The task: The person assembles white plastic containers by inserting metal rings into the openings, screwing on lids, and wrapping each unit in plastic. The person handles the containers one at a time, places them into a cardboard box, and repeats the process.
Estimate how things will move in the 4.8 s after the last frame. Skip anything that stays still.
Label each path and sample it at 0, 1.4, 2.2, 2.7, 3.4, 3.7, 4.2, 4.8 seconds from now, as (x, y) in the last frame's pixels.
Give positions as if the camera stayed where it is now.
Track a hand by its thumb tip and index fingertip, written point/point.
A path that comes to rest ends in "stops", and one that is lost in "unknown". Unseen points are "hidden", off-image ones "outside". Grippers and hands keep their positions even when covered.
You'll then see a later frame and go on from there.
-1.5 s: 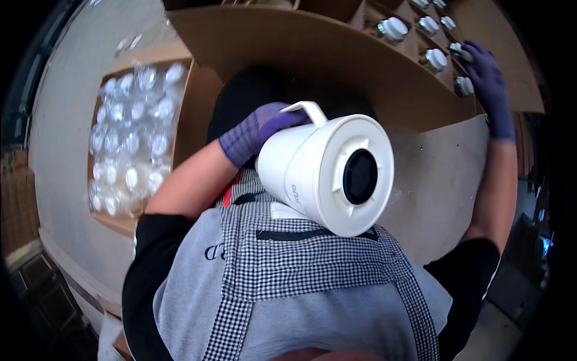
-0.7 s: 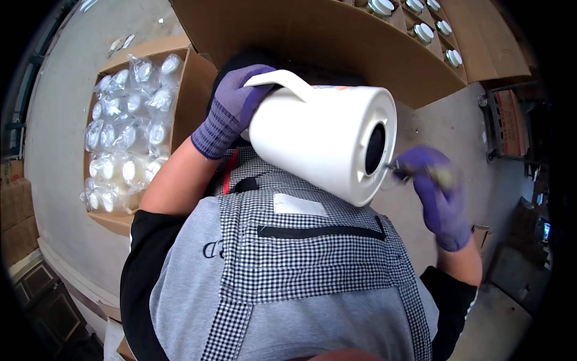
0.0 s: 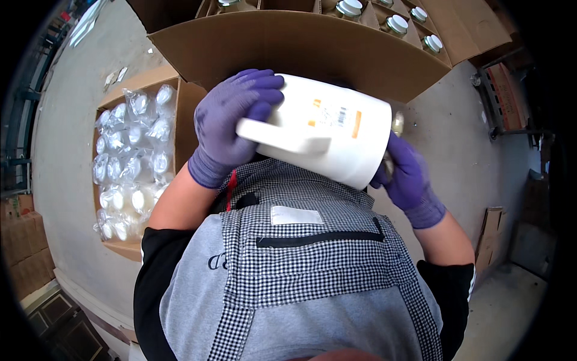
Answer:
white plastic thermos jug: (320, 131) (289, 106) (313, 114) (295, 121) (274, 132) (285, 125) (285, 125) (259, 133)
small hand tool with a pale handle: (394, 140) (414, 16) hidden hidden (414, 13) stops
clear plastic bag: hidden hidden (119, 204) (127, 202) (164, 51) outside (296, 23) (254, 140)
left hand: (270, 101)/(277, 92) (269, 53)/(275, 46) (140, 192)/(130, 204) (141, 198)/(133, 209) unknown
right hand: (381, 153)/(377, 134) (414, 17)/(411, 9) (274, 65)/(281, 65) (244, 65)/(242, 67) (219, 91)/(175, 44) (257, 3)/outside (367, 144)/(352, 129) (256, 217)/(244, 199)

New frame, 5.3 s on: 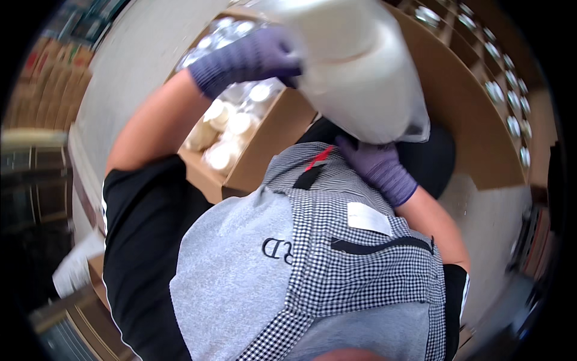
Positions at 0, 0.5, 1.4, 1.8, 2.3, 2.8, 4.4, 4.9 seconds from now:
white plastic thermos jug: (352, 72) (203, 153) (216, 154) hidden hidden hidden hidden hidden
clear plastic bag: (356, 77) (204, 155) (216, 156) hidden hidden hidden hidden hidden
white plastic thermos shell with handle: hidden (210, 115) (223, 124) (220, 72) (311, 68) (376, 131) (335, 96) (365, 120)
white cup-shaped lid: hidden (207, 108) (224, 117) (271, 85) (419, 21) (429, 21) stops
white base ring with black plug: hidden hidden hidden hidden hidden (404, 168) (400, 187) (408, 209)
left hand: (307, 68)/(316, 52) (182, 154)/(181, 150) (215, 133)/(213, 130) (236, 107)/(229, 90) (251, 61)/(265, 70) (338, 130)/(358, 95) (358, 142)/(409, 114) (386, 154)/(426, 147)
right hand: (340, 140)/(348, 120) (270, 137)/(256, 124) (352, 130)/(345, 103) (269, 83)/(285, 68) (415, 17)/outside (418, 143)/(404, 121) (409, 173)/(412, 153) (412, 202)/(414, 176)

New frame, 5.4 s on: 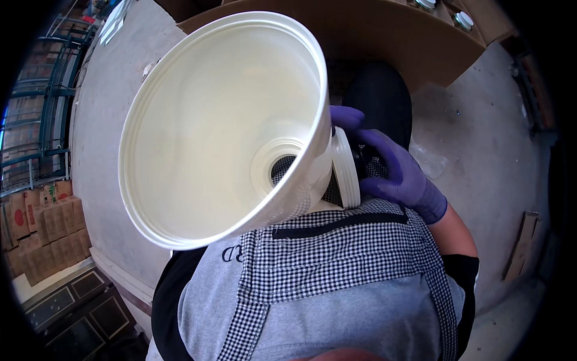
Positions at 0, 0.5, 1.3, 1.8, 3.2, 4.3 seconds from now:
white plastic thermos shell with handle: (233, 135) (234, 125) (234, 140) (243, 140) (235, 105) (249, 136)
white base ring with black plug: (347, 168) (346, 163) (347, 168) (352, 175) outside outside
silvery glass thermos liner: hidden hidden hidden hidden outside (385, 139)
left hand: (282, 163)/(319, 137) (294, 135)/(325, 122) (288, 152)/(320, 120) (311, 156)/(340, 121) (242, 84)/(261, 71) (206, 109)/(218, 103)
right hand: (360, 169)/(352, 135) (364, 171)/(356, 126) (358, 170)/(354, 144) (359, 175)/(344, 142) outside (414, 154)/(411, 117)

